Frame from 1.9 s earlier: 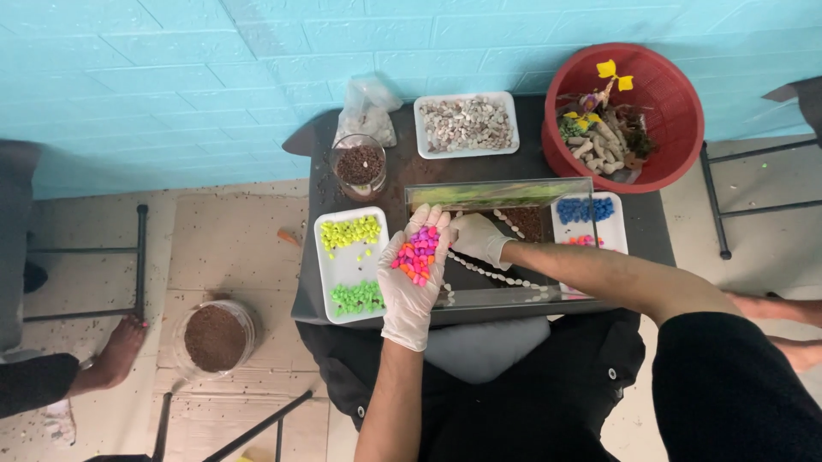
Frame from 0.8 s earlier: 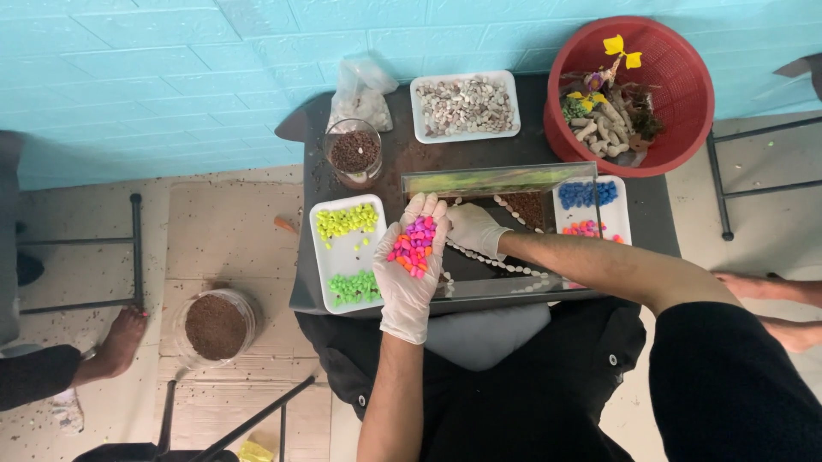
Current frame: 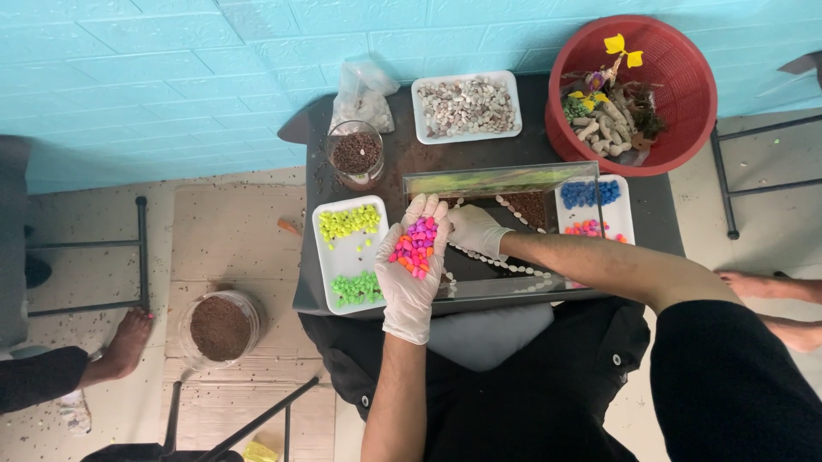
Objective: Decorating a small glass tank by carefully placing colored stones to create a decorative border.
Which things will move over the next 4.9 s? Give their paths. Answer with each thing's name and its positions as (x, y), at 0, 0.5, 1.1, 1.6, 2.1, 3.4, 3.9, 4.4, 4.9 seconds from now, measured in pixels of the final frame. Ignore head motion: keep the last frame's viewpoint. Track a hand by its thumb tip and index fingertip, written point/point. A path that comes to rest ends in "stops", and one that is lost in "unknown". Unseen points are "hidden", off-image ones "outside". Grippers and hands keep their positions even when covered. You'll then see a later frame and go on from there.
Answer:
right hand: (445, 232)/(451, 236) (450, 229)/(451, 229) (469, 221)/(471, 225) (447, 233)/(442, 225) (426, 238)/(427, 232) (467, 228)/(463, 230) (449, 234)/(453, 239) (452, 232)/(456, 244) (464, 236)/(465, 241)

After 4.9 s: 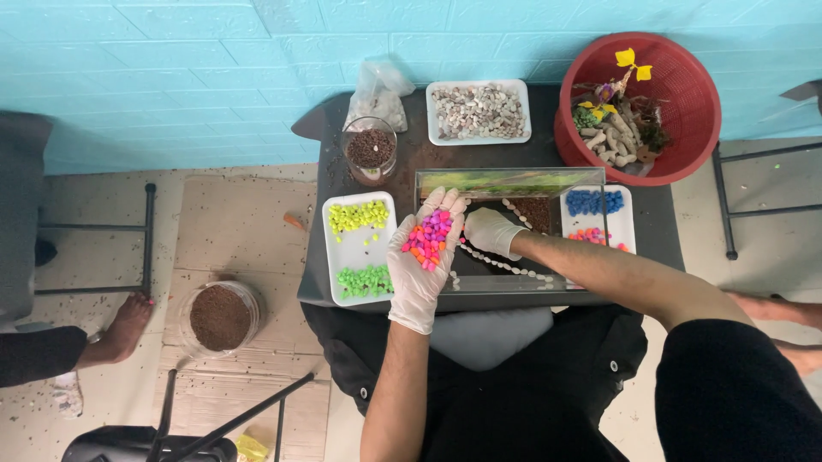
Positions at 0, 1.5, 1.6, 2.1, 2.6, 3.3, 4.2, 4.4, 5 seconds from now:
right hand: (470, 235)/(471, 241) (452, 211)/(450, 207) (464, 204)/(461, 200) (469, 225)/(479, 232) (462, 230)/(473, 236) (464, 228)/(472, 234) (472, 225)/(486, 237) (477, 223)/(473, 222) (443, 250)/(449, 248)

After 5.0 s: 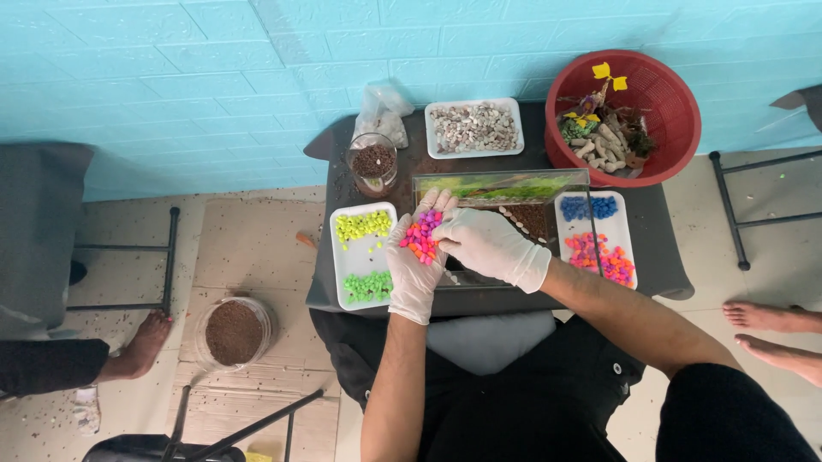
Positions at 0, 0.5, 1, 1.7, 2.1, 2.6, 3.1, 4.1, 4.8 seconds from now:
left hand: (407, 215)/(432, 191) (401, 213)/(434, 193) (391, 194)/(439, 189) (396, 197)/(418, 206) (397, 215)/(421, 193) stops
right hand: (437, 243)/(443, 243) (418, 257)/(416, 246) (415, 253)/(409, 242) (415, 245)/(412, 240) (468, 221)/(463, 217) (471, 236)/(471, 239) (468, 235)/(473, 248) (463, 240)/(472, 251) (466, 248)/(477, 252)

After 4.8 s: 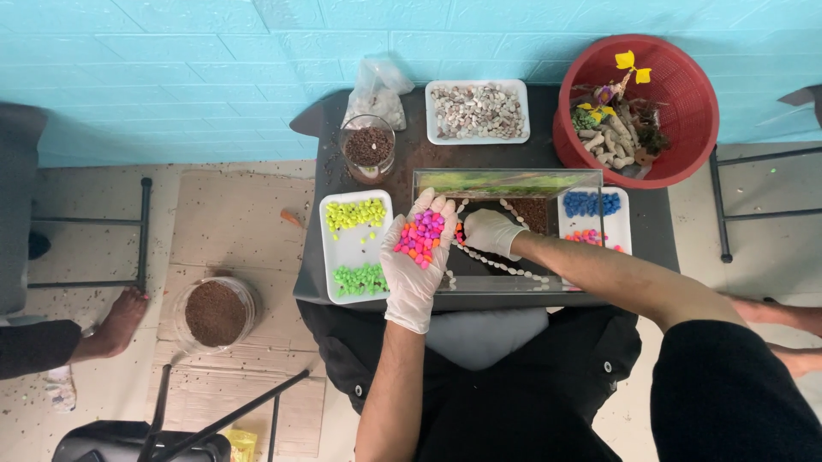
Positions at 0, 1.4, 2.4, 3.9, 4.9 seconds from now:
left hand: (401, 216)/(426, 193) (409, 196)/(430, 198) (398, 204)/(419, 194) (399, 215)/(424, 192) (402, 212)/(427, 189)
right hand: (464, 242)/(475, 246) (415, 254)/(418, 250) (426, 244)/(424, 236) (461, 238)/(468, 237) (476, 226)/(474, 225)

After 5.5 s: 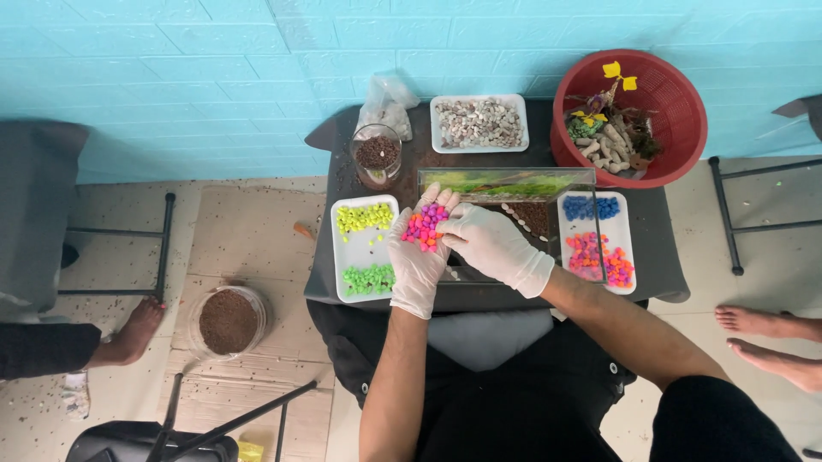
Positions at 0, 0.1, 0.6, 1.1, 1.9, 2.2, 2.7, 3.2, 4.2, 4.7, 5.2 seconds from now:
right hand: (440, 235)/(443, 233) (439, 237)/(442, 233) (440, 239)/(451, 239) (444, 230)/(454, 234) (440, 234)/(450, 235) (438, 230)/(450, 236) (472, 225)/(475, 229) (465, 227)/(475, 231) (459, 236)/(474, 228) (459, 238)/(480, 229) (463, 237)/(472, 237)

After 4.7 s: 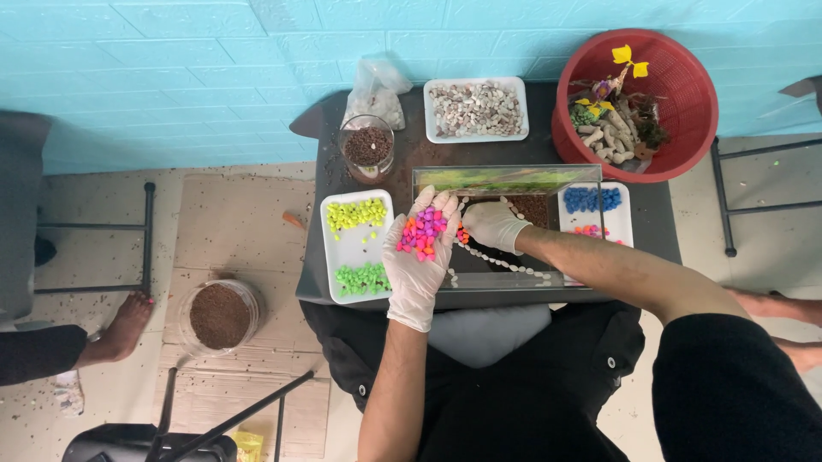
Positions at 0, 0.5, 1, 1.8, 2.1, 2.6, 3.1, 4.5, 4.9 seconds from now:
right hand: (453, 228)/(474, 218) (457, 228)/(466, 227) (460, 222)/(473, 227) (440, 236)/(439, 225) (417, 224)/(411, 209) (413, 221)/(417, 220) (475, 216)/(472, 214) (449, 223)/(461, 214) (459, 219)/(458, 217)

